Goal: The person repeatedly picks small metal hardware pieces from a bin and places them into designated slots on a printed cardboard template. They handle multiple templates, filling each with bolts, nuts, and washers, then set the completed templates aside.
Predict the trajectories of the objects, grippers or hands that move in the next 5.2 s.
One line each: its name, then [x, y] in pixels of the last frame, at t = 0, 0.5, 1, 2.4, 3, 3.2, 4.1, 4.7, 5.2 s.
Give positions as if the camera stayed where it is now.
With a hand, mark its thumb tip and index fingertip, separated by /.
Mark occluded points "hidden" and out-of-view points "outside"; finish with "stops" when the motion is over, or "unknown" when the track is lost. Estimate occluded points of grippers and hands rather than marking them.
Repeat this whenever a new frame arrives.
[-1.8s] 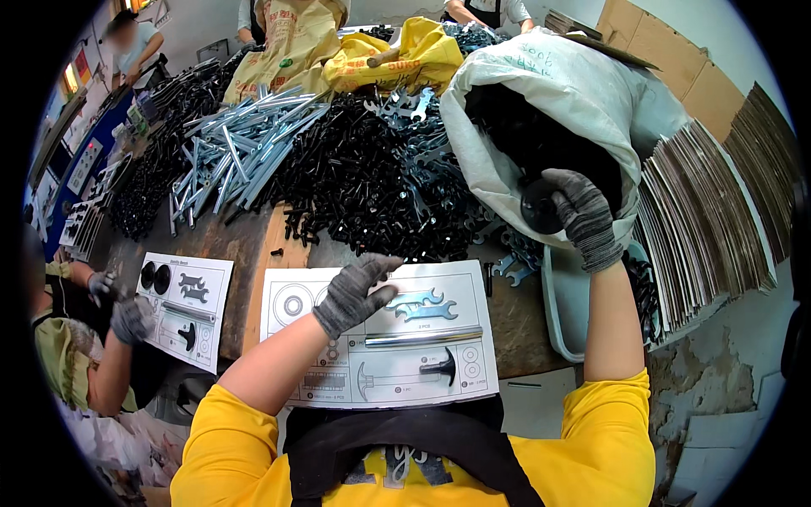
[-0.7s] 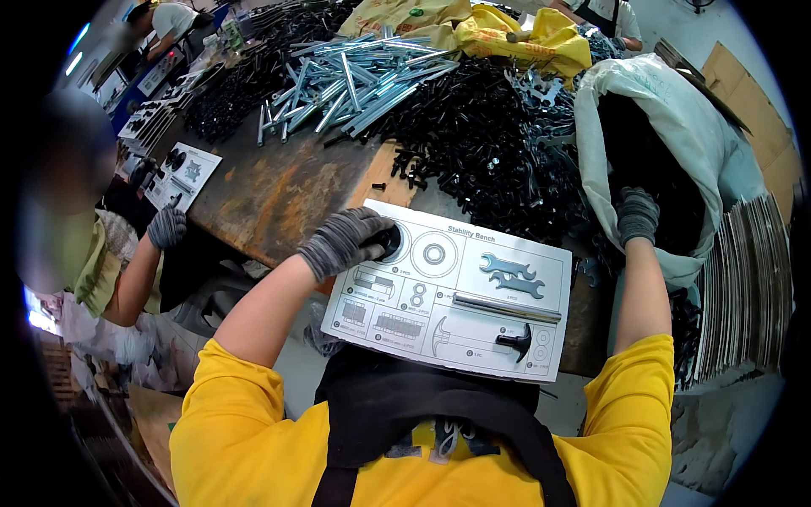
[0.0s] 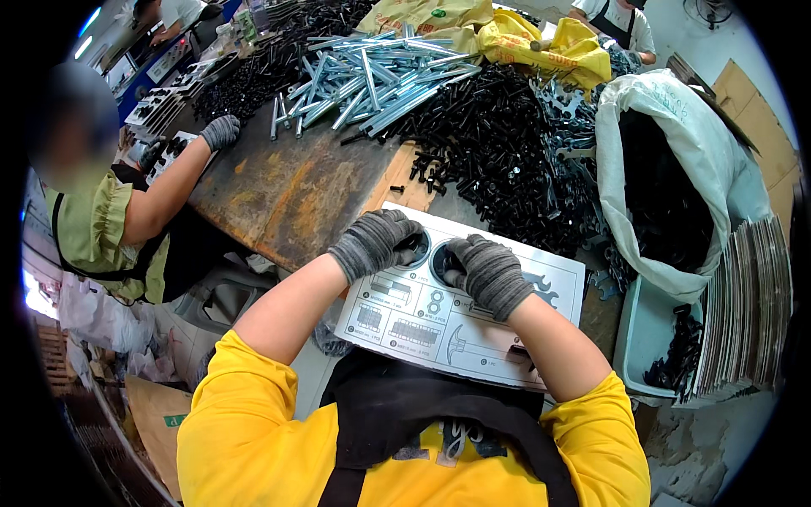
long black bolt: hidden hidden hidden [379, 222] [369, 280] [371, 279] [390, 285] stops
long black bolt: hidden hidden hidden hidden [413, 299] [413, 298] [392, 300] [390, 290] [390, 290]
left hand: [410, 251]/[416, 228] [415, 168]/[416, 148] [421, 140]/[418, 139] [372, 233]/[382, 218] [362, 286]/[352, 278] [371, 281]/[359, 278] [376, 286]/[381, 273] [382, 258]/[384, 231] [398, 192]/[401, 182]
right hand: [452, 273]/[458, 249] [508, 166]/[505, 145] [492, 164]/[488, 157] [444, 249]/[439, 229] [430, 323]/[429, 302] [416, 308]/[425, 299] [412, 309]/[419, 298] [433, 277]/[436, 257] [460, 200]/[453, 182]

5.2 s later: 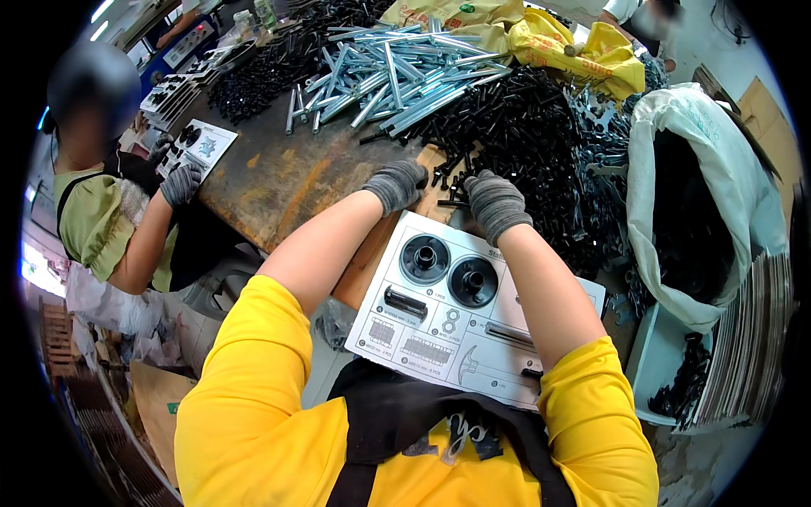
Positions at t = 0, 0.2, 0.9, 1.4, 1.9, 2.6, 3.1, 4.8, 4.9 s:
printed cardboard template: [473, 314] [473, 314] [473, 314] [473, 314] [473, 314] [473, 314] [474, 318] [327, 250] [325, 248]
short black bolts: hidden hidden [387, 253] [385, 315] [376, 327] [385, 332] [382, 328] [214, 202] [214, 202]
left hand: [417, 196]/[420, 186] [432, 189]/[428, 172] [376, 256]/[385, 249] [381, 331]/[390, 320] [378, 341]/[388, 321] [384, 345]/[393, 322] [384, 343]/[384, 318] [274, 276]/[287, 260] [275, 275]/[288, 260]
right hand: [482, 209]/[475, 189] [465, 201]/[466, 189] [449, 186]/[458, 194] [456, 200]/[458, 192] [407, 340]/[407, 329] [398, 345]/[407, 334] [548, 352]/[552, 337] [417, 315]/[407, 286] [412, 312]/[402, 283]

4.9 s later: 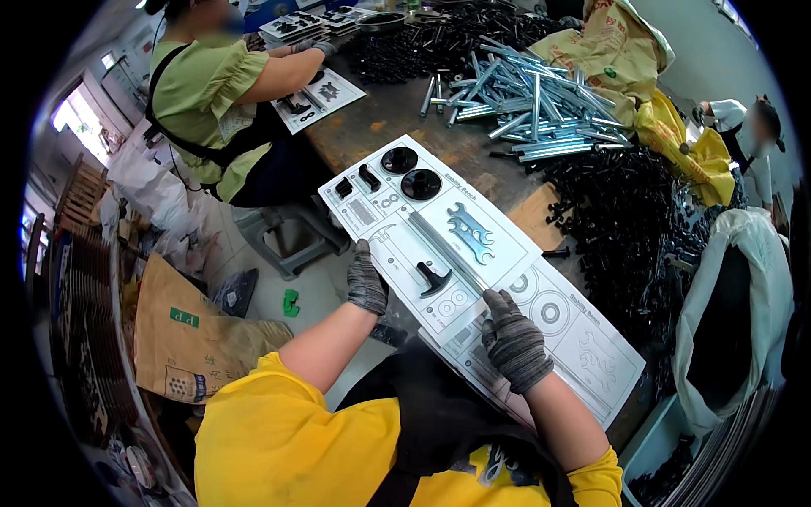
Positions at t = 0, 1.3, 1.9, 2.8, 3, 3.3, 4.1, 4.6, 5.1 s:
printed cardboard template: [428, 234] [396, 176] stops
silver metal rod: hidden hidden [533, 149] [572, 379] [572, 386] stops
black T-shaped knob: hidden hidden hidden [670, 457] [608, 435] [563, 416] [570, 420] stops
left hand: [362, 238]/[376, 229] [500, 167]/[501, 144] [518, 158]/[507, 150] [532, 352]/[551, 350] [539, 364]/[552, 359] [535, 359]/[556, 354] [531, 361]/[549, 349] stops
right hand: [489, 323]/[491, 294] [578, 390]/[582, 378] [656, 463]/[667, 460] [669, 457]/[679, 446] [618, 430]/[626, 413] [559, 416]/[563, 400] [625, 405]/[632, 397] [654, 362]/[667, 354] [674, 346]/[677, 344]

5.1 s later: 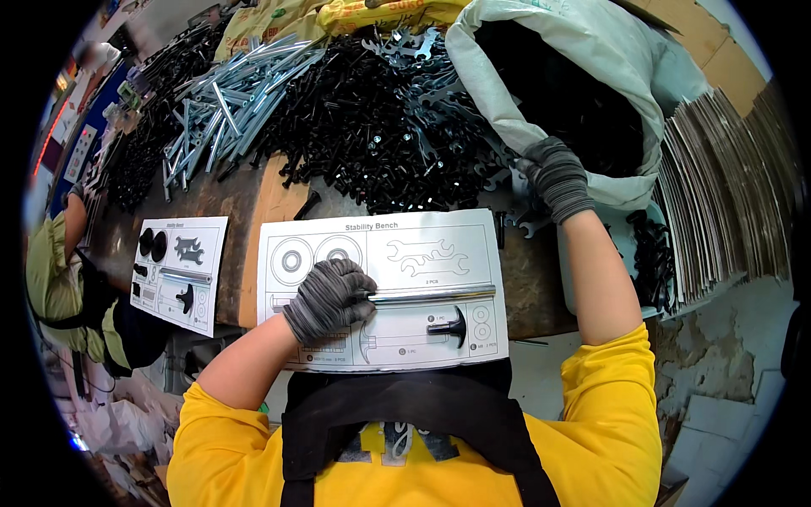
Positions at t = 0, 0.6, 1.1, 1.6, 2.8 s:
flat silver wrench: hidden [445, 170] [465, 202] [442, 268] [437, 268]
flat silver wrench: hidden [425, 183] [363, 139] [423, 246] [421, 254]
left hand: [368, 306]/[372, 287] [431, 204]/[423, 183] [347, 149]/[345, 138] [406, 251]/[410, 228] [346, 252]/[341, 216]
right hand: [524, 164]/[528, 159] [453, 152]/[463, 159] [474, 164]/[472, 168] [461, 278]/[472, 255] [555, 140]/[560, 112]

